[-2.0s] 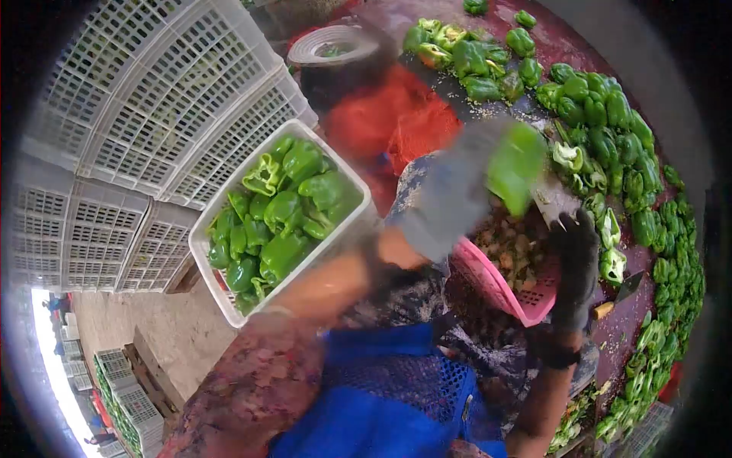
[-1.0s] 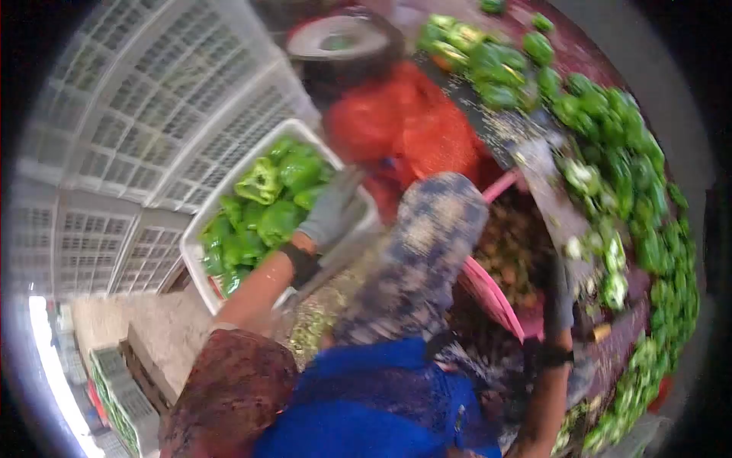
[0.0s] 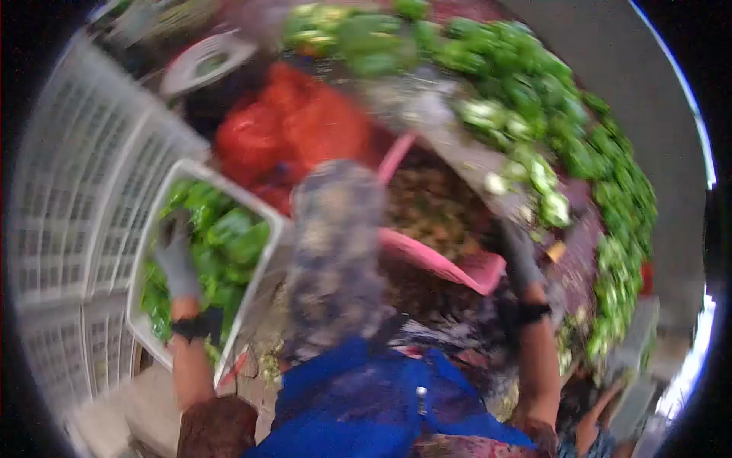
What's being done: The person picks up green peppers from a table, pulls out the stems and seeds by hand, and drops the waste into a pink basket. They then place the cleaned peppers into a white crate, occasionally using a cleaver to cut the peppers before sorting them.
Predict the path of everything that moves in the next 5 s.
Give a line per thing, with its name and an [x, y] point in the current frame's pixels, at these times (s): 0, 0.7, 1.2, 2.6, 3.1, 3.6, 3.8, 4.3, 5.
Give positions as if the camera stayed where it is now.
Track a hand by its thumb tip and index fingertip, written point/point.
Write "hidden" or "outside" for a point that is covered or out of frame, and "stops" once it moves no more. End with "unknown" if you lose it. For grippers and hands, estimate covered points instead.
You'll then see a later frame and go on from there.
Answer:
green pepper half: hidden [523, 160] [519, 170] [535, 226] [486, 207] [466, 209] [435, 202] hidden hidden
left hand: [180, 219]/[182, 211] [482, 235]/[489, 214] [510, 173]/[513, 171] [535, 241]/[558, 224] [492, 204]/[496, 179] [463, 228]/[465, 194] [412, 212]/[415, 160] [139, 265]/[117, 257] [160, 276]/[145, 256]
right hand: [502, 225]/[492, 220] [525, 166]/[536, 167] [539, 176]/[533, 164] [548, 231]/[528, 207] [504, 225]/[515, 198] [487, 218]/[492, 196] [505, 198]/[507, 182] [497, 228]/[502, 213] [489, 146]/[497, 129]

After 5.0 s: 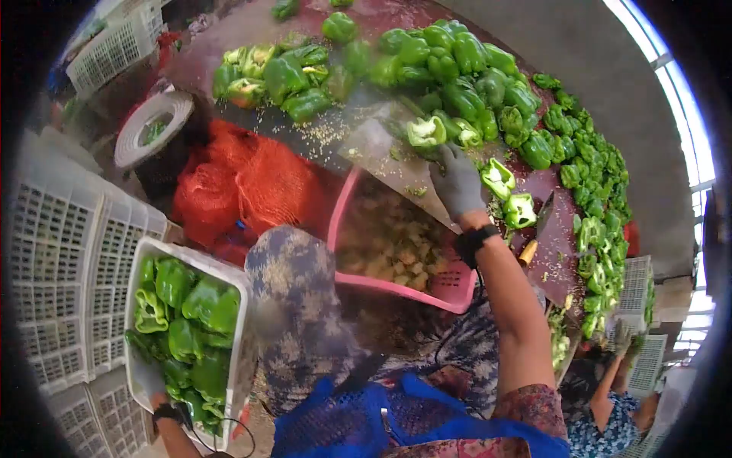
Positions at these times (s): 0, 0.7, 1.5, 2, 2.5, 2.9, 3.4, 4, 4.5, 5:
green pepper half: [427, 133] [383, 240] [374, 219] [381, 217] [290, 201] hidden hidden hidden hidden hidden
green pepper half: [519, 211] [519, 211] [519, 211] [519, 211] [519, 211] [519, 211] [519, 211] [515, 203] [442, 270] [425, 274]
left hand: [150, 351]/[131, 335] [436, 270]/[463, 203] [409, 246]/[423, 244] [405, 258]/[410, 239] [246, 338]/[193, 310] [197, 402]/[177, 398] [188, 384]/[169, 374] [269, 339]/[233, 301] [445, 259]/[452, 243] [432, 271]/[438, 251]
right hand: [435, 168]/[440, 148] [466, 241]/[441, 232] [418, 304]/[441, 286] [465, 250]/[480, 235] [502, 232]/[475, 218] [492, 254]/[483, 234] [496, 228]/[503, 216] [510, 206]/[520, 201] [460, 291]/[454, 255] [417, 310]/[432, 284]

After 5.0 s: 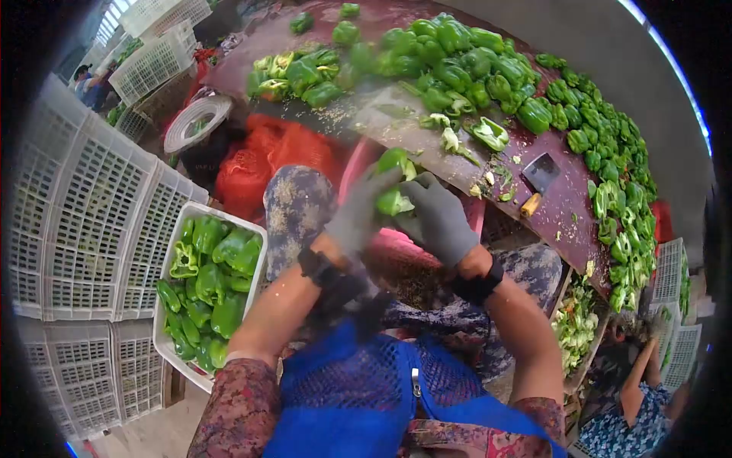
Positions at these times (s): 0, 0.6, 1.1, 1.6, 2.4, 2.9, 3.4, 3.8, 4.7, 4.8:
green pepper half: [395, 181] [425, 181] [347, 169] [348, 186] [193, 234] hidden hidden hidden hidden hidden
green pepper half: [489, 134] [489, 134] [489, 134] [489, 134] [489, 134] [489, 134] [486, 130] [482, 138] [392, 162] [396, 159]
left hand: [395, 172]/[406, 164] [419, 187]/[407, 138] [332, 161]/[358, 151] [340, 181]/[342, 157] [199, 247]/[182, 231] [178, 334]/[163, 326] [172, 332]/[159, 324] [194, 230]/[182, 215] [385, 149]/[402, 148] [399, 161]/[397, 145]
right hand: [393, 216]/[402, 190] [440, 170]/[441, 153] [365, 205]/[357, 186] [380, 193]/[382, 183] [463, 162]/[465, 152] [453, 195]/[462, 177] [484, 129]/[495, 128] [476, 136]/[483, 136] [447, 192]/[451, 181] [464, 181]/[470, 168]

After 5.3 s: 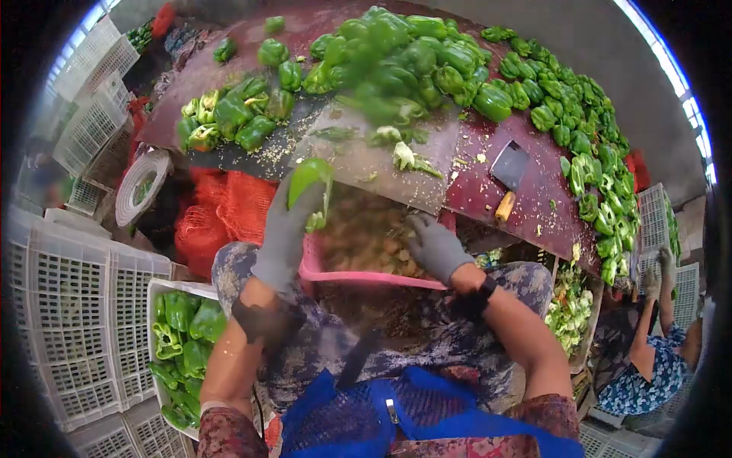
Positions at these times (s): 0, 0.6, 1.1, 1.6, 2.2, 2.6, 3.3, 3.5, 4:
green pepper half: [311, 189] [293, 192] [314, 228] [162, 369] hidden hidden hidden hidden hidden
green pepper half: [383, 112] [383, 112] [383, 112] [383, 112] [381, 111] [379, 111] [380, 147] [340, 215] [340, 227]
left hand: [316, 187]/[316, 172] [264, 181]/[295, 168] [331, 244]/[317, 204] [175, 376]/[148, 370] [217, 427]/[204, 424] [210, 425]/[197, 424] [248, 242]/[239, 205] [304, 206]/[337, 193] [328, 231]/[346, 222]
right hand: [410, 227]/[414, 210] [372, 191]/[377, 169] [347, 230]/[355, 223] [410, 218]/[409, 199] [409, 221]/[411, 209] [365, 128]/[377, 106] [373, 170]/[369, 149] [354, 227]/[345, 203] [354, 281]/[346, 258]

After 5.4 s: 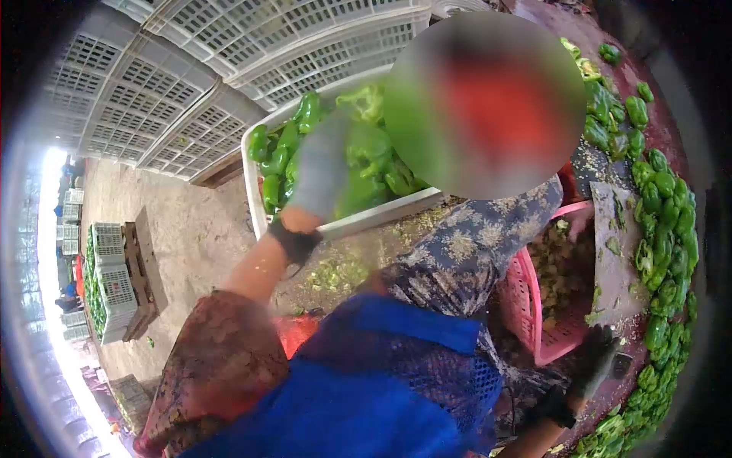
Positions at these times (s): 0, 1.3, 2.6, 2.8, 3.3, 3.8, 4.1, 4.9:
split green pepper piece: hidden [639, 265] [611, 291] [605, 295] [598, 305] [594, 318] [593, 298] [444, 125]
left hand: [345, 150]/[347, 113] [405, 114]/[403, 89] [620, 290]/[622, 279] [612, 286]/[611, 281] [598, 317]/[605, 306] [598, 330]/[606, 320] [593, 298]/[603, 293] [457, 154]/[461, 125]
right hand: [591, 343]/[602, 327] [631, 273]/[636, 271] [624, 314]/[623, 315] [628, 322]/[623, 314] [619, 316]/[612, 304] [605, 326]/[611, 311] [614, 318]/[622, 315] [594, 335]/[596, 321]

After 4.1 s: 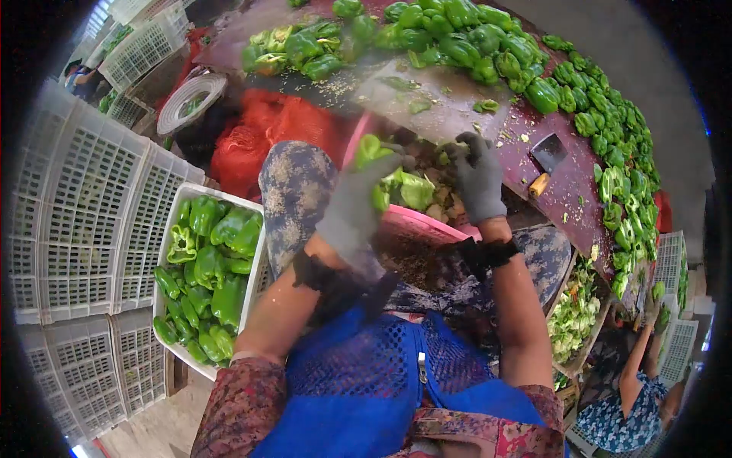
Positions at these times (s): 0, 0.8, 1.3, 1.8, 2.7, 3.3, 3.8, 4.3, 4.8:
split green pepper piece: [387, 174] [176, 233] hidden hidden hidden hidden hidden hidden hidden
small whole green pepper: hidden hidden hidden hidden [501, 69] [480, 91] [480, 91] [431, 77] [425, 80]
large whole green pepper: [542, 95] [542, 95] [542, 95] [542, 95] [542, 95] [537, 90] [530, 95] [461, 100] [461, 100]
round green pepper: hidden hidden hidden hidden [483, 74] [483, 74] [483, 74] [482, 66] [467, 65]
left hand: [394, 172]/[401, 156] [196, 238]/[185, 220] [191, 335]/[172, 337] [197, 324]/[187, 315] [423, 102]/[421, 100] [448, 115]/[442, 93] [453, 110]/[449, 87] [447, 107]/[452, 72] [437, 103]/[437, 69]
right hand: [454, 148]/[460, 136] [454, 180]/[447, 169] [457, 185]/[451, 179] [445, 190]/[444, 181] [507, 66]/[512, 64] [532, 86]/[552, 80] [522, 99]/[540, 89] [472, 67]/[486, 58] [478, 44]/[493, 40]

